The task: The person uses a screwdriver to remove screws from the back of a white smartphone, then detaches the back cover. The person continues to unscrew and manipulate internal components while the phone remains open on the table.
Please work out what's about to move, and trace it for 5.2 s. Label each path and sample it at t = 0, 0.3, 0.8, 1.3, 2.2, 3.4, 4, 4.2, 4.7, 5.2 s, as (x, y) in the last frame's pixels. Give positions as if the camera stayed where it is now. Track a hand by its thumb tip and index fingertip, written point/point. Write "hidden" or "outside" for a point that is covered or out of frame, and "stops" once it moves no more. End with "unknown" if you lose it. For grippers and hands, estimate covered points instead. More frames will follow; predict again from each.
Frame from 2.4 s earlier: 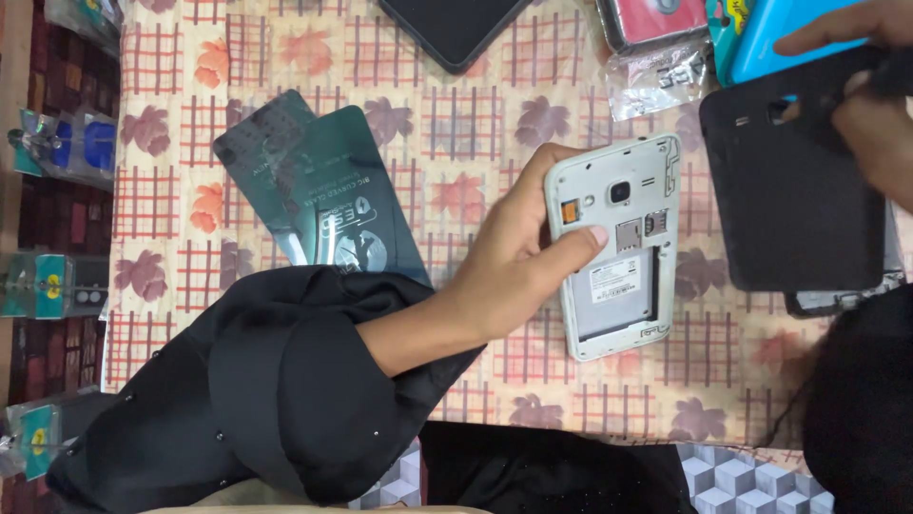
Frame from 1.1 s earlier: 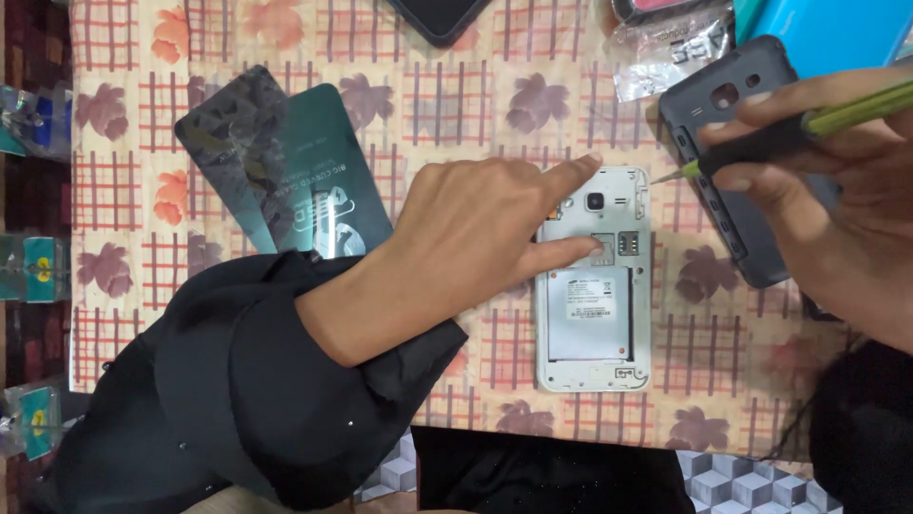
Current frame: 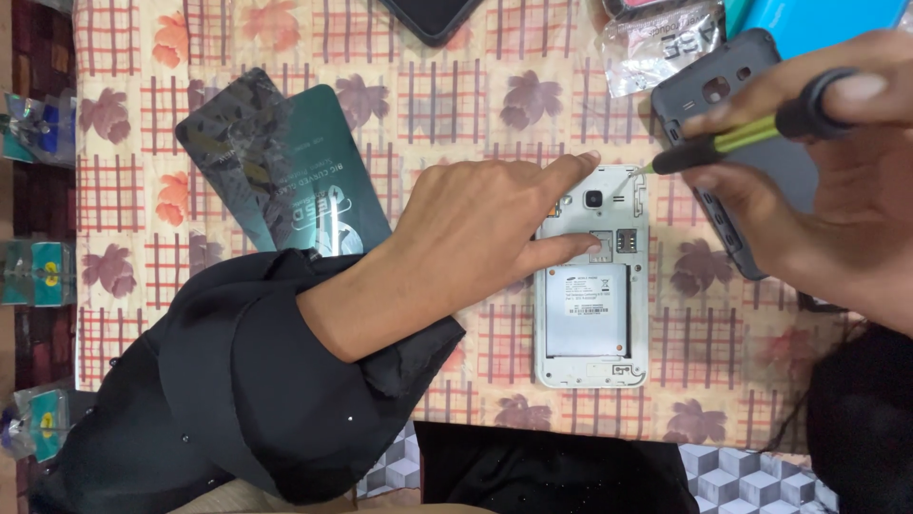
green and black screwdriver: (742, 137) (752, 117) (738, 121) (760, 108) (784, 131) (723, 192) (717, 201) (720, 188) (698, 198) (722, 186)
left hand: (590, 252)/(580, 159) (590, 251)/(580, 160) (590, 251)/(579, 161) (590, 252)/(580, 158) (588, 254)/(572, 177) (584, 245)/(575, 165) (588, 248)/(577, 165) (586, 248)/(576, 166) (585, 249)/(577, 167) (579, 283)/(575, 164)
right hand: (716, 168)/(786, 72) (691, 151)/(717, 51) (689, 176)/(799, 70) (703, 157)/(746, 72) (698, 164)/(885, 69) (685, 207)/(830, 146) (676, 217)/(810, 156) (686, 209)/(801, 150) (692, 219)/(759, 168) (649, 221)/(806, 138)

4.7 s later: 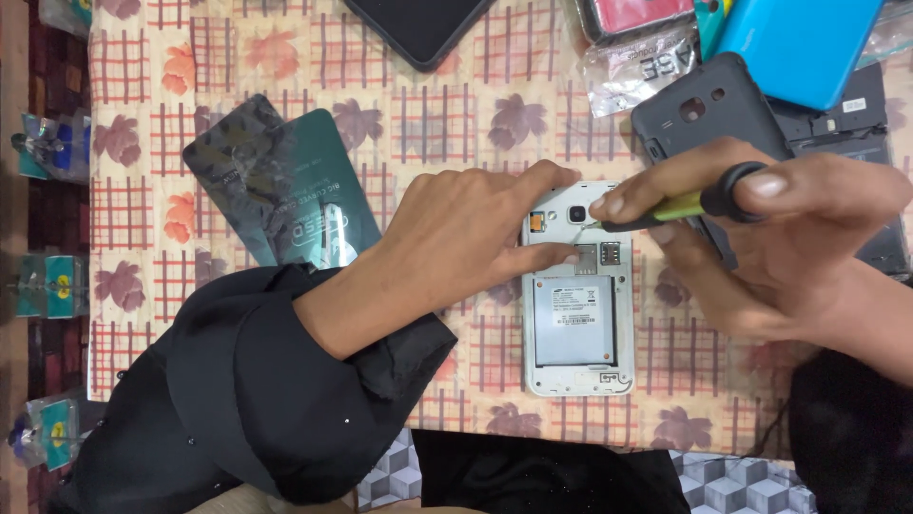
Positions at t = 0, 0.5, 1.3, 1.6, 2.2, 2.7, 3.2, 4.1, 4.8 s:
green and black screwdriver: (673, 208) (690, 197) (702, 196) (684, 209) (689, 188) (696, 185) (694, 205) (703, 193) (821, 78)
left hand: (574, 258)/(565, 180) (568, 291)/(563, 178) (568, 289)/(560, 176) (567, 287)/(565, 170) (577, 232)/(561, 162) (564, 206)/(562, 165) (580, 229)/(581, 209) (582, 232)/(585, 212) (585, 201)/(587, 184)
right hand: (672, 229)/(722, 181) (629, 231)/(754, 154) (649, 219)/(725, 137) (662, 225)/(766, 185) (651, 201)/(764, 156) (659, 200)/(772, 157) (637, 218)/(746, 174) (650, 220)/(809, 166) (753, 108)/outside

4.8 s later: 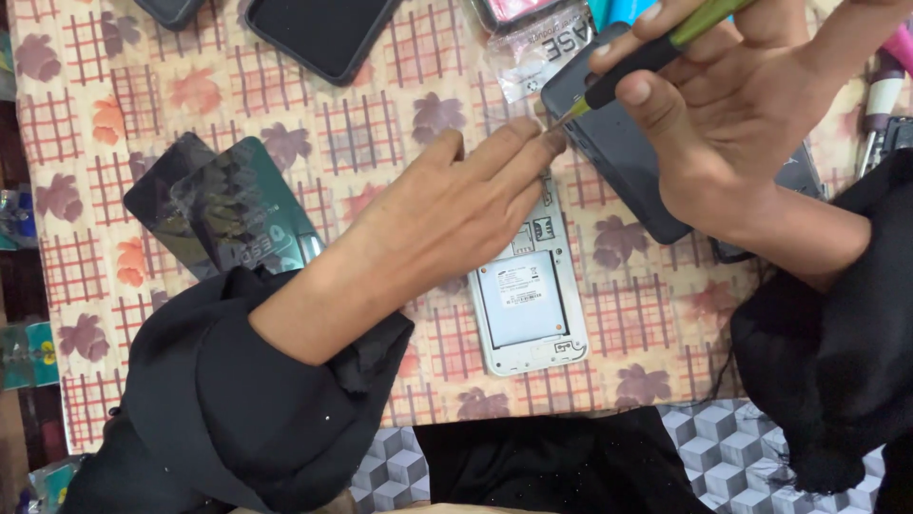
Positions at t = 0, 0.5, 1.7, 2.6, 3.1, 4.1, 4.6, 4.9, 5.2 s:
green and black screwdriver: (685, 34) (684, 44) (686, 49) (639, 104) (521, 146) (510, 155) (511, 153) (491, 157) (485, 155)
left hand: (510, 184)/(510, 168) (509, 207)/(483, 209) (485, 193)/(495, 164) (384, 158)/(386, 112) (388, 159)/(411, 122) (389, 160)/(419, 111) (390, 157)/(418, 106) (392, 150)/(417, 107) (391, 149)/(413, 110)
right hand: (644, 72)/outside (639, 84)/outside (630, 86)/outside (588, 127)/(718, 32) (489, 164)/(538, 89) (484, 174)/(518, 115) (492, 172)/(510, 115) (480, 182)/(505, 107) (503, 175)/(518, 104)

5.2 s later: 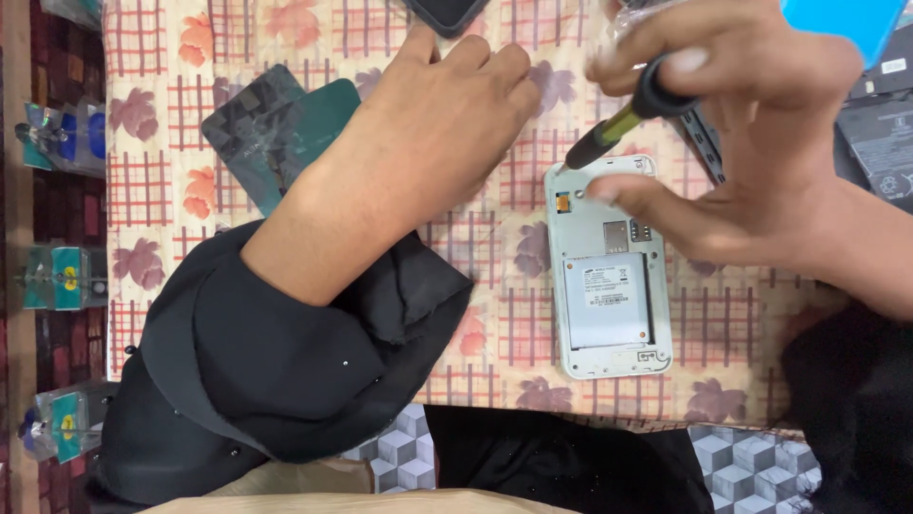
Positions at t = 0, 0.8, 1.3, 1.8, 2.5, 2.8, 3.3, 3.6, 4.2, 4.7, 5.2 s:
green and black screwdriver: (616, 127) (639, 121) (642, 128) (631, 121) (634, 133) (646, 123) (642, 86) (640, 110) (641, 127) (829, 63) (829, 120)
left hand: (485, 116)/(517, 78) (528, 171)/(549, 143) (545, 177)/(560, 148) (536, 179)/(550, 152) (540, 179)/(556, 146) (542, 177)/(556, 143) (534, 171)/(553, 146) (537, 182)/(557, 154) (541, 179)/(541, 155) (541, 175)/(532, 168) (535, 172)/(537, 152)
right hand: (618, 155)/(691, 67) (621, 147)/(723, 75) (627, 140)/(728, 64) (604, 162)/(719, 77) (601, 170)/(713, 81) (593, 165)/(719, 71) (603, 143)/(718, 31) (595, 159)/(682, 58) (607, 151)/(703, 62) (711, 111)/(741, 56) (741, 156)/(741, 118)

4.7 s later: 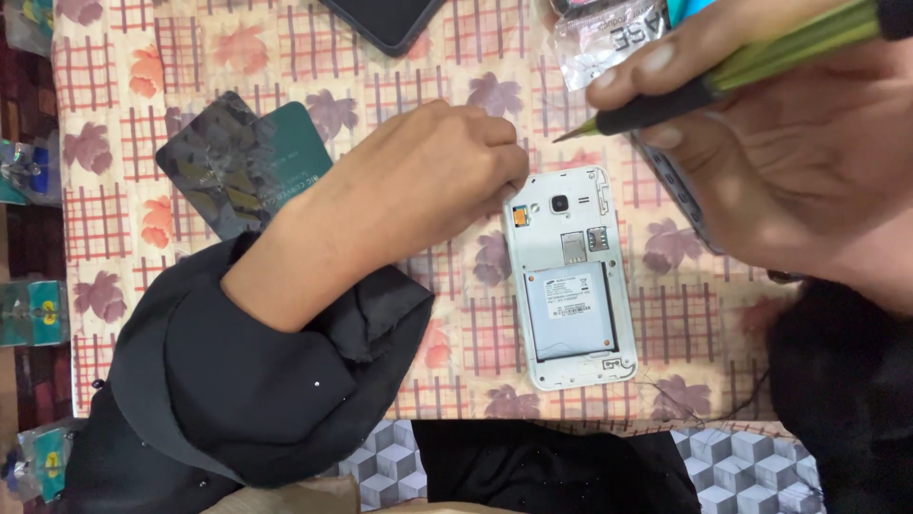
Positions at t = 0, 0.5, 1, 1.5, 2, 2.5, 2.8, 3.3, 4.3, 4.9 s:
white smartphone: (569, 278) (566, 284) (562, 286) (550, 278) (556, 275) (546, 278) (550, 276) stops
green and black screwdriver: (756, 66) (768, 118) (752, 125) (681, 194) (699, 165) (758, 122) (736, 131) (704, 137) (667, 108) (665, 130)
left hand: (505, 181)/(495, 174) (500, 178)/(500, 159) (489, 177)/(482, 157) (496, 186)/(480, 155) (413, 122)/(405, 101) (530, 203)/(540, 185) (541, 222)/(550, 191) (547, 246)/(543, 194) (556, 249)/(546, 193) (556, 248)/(547, 193)
right hand: (655, 114)/(673, 63) (692, 156)/(687, 119) (683, 142)/(777, 84) (652, 208)/(699, 143) (648, 187)/(791, 130) (683, 162)/(695, 127) (655, 159)/(671, 118) (637, 170)/(658, 121) (632, 153)/(634, 100) (602, 162)/(614, 99)

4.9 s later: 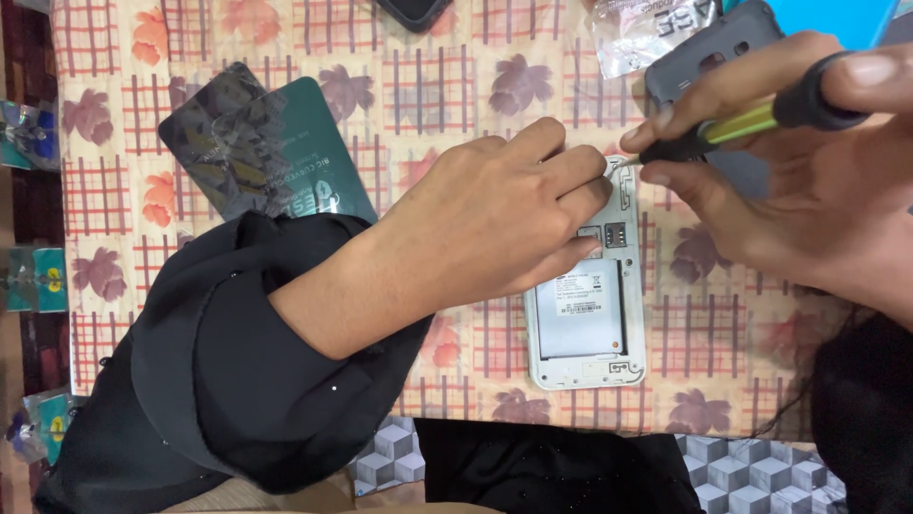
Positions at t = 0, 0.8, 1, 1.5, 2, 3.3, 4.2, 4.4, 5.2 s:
white smartphone: (582, 273) (582, 275) (584, 274) (582, 273) (586, 275) (584, 276) (581, 273) (581, 274) (582, 294)
green and black screwdriver: (732, 126) (744, 119) (746, 110) (759, 119) (798, 106) (618, 328) (621, 334) (624, 320) (869, 192)
left hand: (588, 248)/(582, 188) (591, 251)/(583, 189) (591, 251)/(582, 190) (586, 251)/(586, 185) (592, 230)/(585, 189) (586, 197)/(581, 184) (586, 197)/(578, 184) (586, 198)/(581, 185) (601, 164)/(583, 179)
right hand: (651, 158)/(678, 88) (671, 158)/(676, 81) (666, 163)/(675, 109) (670, 168)/(677, 127) (675, 142)/(698, 103) (632, 258)/(615, 386) (645, 249)/(608, 402) (635, 245)/(611, 389) (768, 158)/(771, 161)

